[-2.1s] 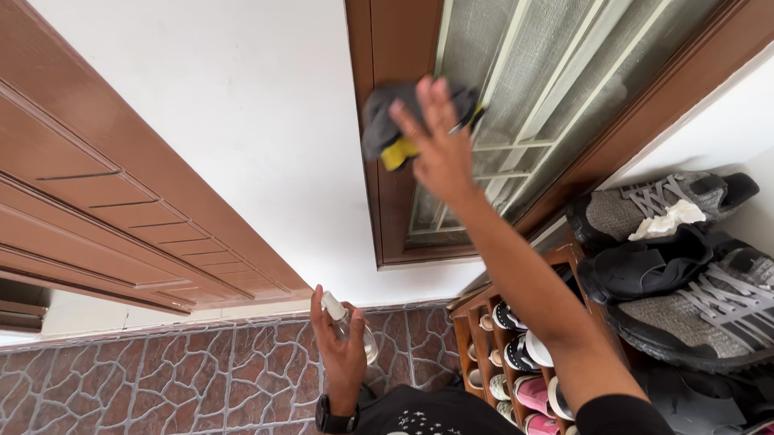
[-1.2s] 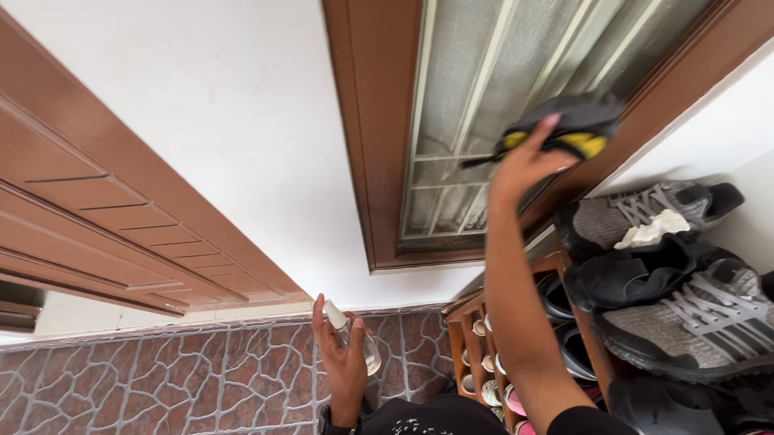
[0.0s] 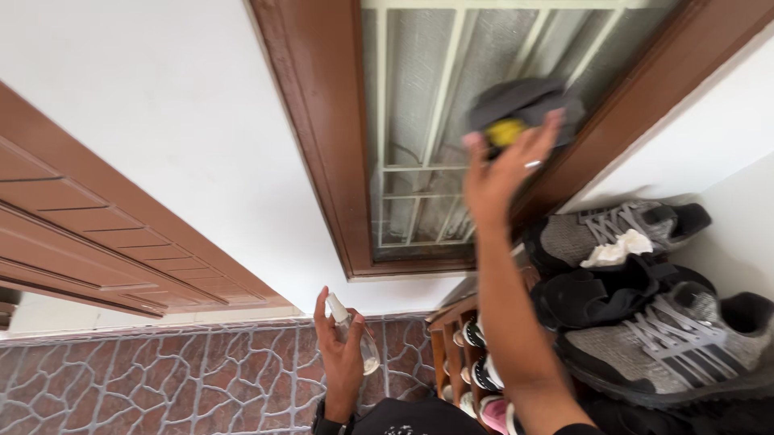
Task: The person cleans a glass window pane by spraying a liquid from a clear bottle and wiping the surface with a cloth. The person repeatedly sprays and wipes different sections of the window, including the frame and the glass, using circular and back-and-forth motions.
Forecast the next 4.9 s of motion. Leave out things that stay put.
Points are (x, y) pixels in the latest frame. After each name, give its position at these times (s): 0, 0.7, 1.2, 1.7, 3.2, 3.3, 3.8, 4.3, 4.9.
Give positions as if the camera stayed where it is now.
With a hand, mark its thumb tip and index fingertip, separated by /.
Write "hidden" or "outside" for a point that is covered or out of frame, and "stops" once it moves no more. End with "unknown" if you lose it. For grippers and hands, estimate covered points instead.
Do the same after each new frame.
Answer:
gray and yellow cleaning cloth: (522, 116) (642, 89) (490, 120) (391, 130) (420, 158) (477, 139) (436, 131) (425, 106) (411, 125)
clear spray bottle: (356, 336) (323, 342) (319, 343) (313, 345) (325, 343) (321, 350) (324, 349) (325, 345) (334, 348)
left hand: (359, 317)/(324, 289) (326, 322)/(294, 295) (324, 324)/(292, 293) (316, 325)/(284, 296) (330, 329)/(299, 298) (327, 332)/(294, 302) (328, 331)/(296, 303) (333, 330)/(303, 298) (342, 331)/(312, 297)
right hand: (476, 139)/(538, 117) (577, 114)/(640, 114) (492, 146)/(505, 119) (403, 153)/(412, 119) (434, 185)/(439, 152) (476, 157)/(494, 132) (447, 153)/(464, 124) (438, 133)/(466, 94) (421, 144)/(403, 93)

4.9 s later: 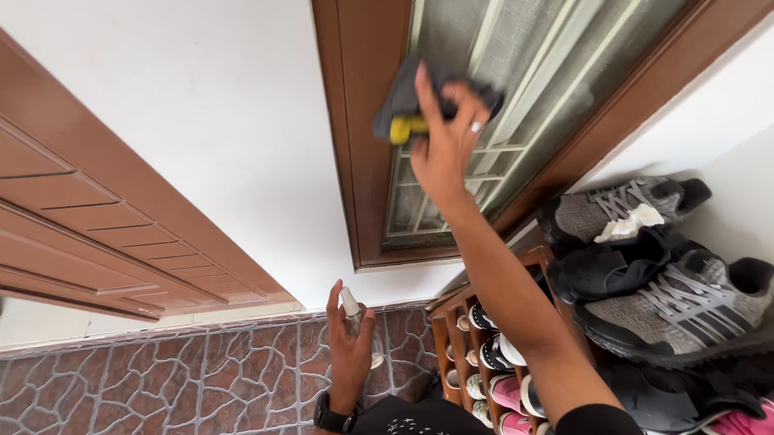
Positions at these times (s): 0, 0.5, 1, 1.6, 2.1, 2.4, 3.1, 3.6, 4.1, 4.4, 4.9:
gray and yellow cleaning cloth: (433, 106) (598, 19) (639, 32) (679, 17) (399, 88) (565, 150) (354, 148) (561, 135) (560, 122) (514, 124) (497, 131)
clear spray bottle: (364, 329) (347, 338) (354, 332) (359, 331) (356, 327) (336, 327) (346, 322) (375, 329) (413, 321) (419, 308) (415, 309)
left hand: (371, 312)/(338, 281) (352, 318)/(318, 292) (361, 313)/(328, 285) (366, 313)/(334, 285) (363, 310)/(333, 281) (343, 311)/(314, 283) (354, 306)/(327, 276) (383, 308)/(352, 281) (419, 303)/(389, 275) (426, 292)/(396, 262) (422, 293)/(389, 264)
right hand: (440, 126)/(429, 73) (564, 57)/(633, 11) (596, 48)/(655, 45) (618, 21)/(689, 19) (397, 122)/(421, 70) (526, 153)/(575, 157) (357, 176)/(356, 130) (521, 133)/(554, 133) (523, 133)/(569, 113) (507, 146)/(555, 116) (479, 150)/(526, 118)

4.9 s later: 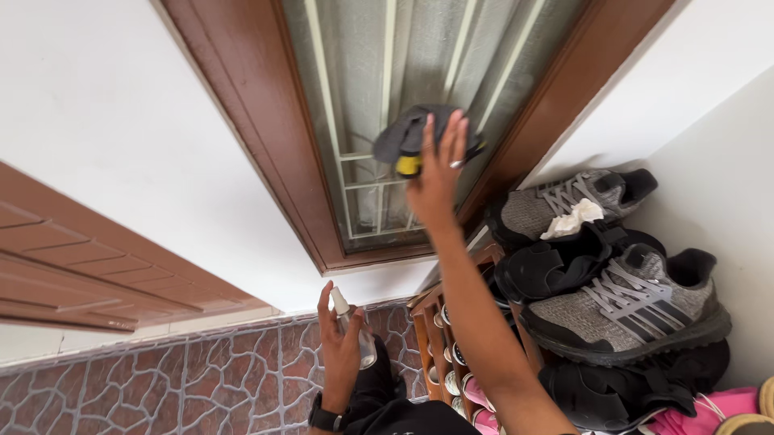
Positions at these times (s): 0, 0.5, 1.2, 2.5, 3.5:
gray and yellow cleaning cloth: (423, 140) (370, 162) (390, 176) (391, 173) (444, 98)
clear spray bottle: (356, 329) (331, 326) (269, 331) (305, 331) (306, 330)
left hand: (361, 312)/(329, 283) (335, 309)/(304, 283) (272, 313)/(242, 287) (308, 313)/(278, 287) (309, 311)/(281, 287)
right hand: (410, 159)/(447, 126) (358, 185)/(386, 156) (363, 175)/(387, 167) (355, 183)/(390, 166) (392, 124)/(450, 101)

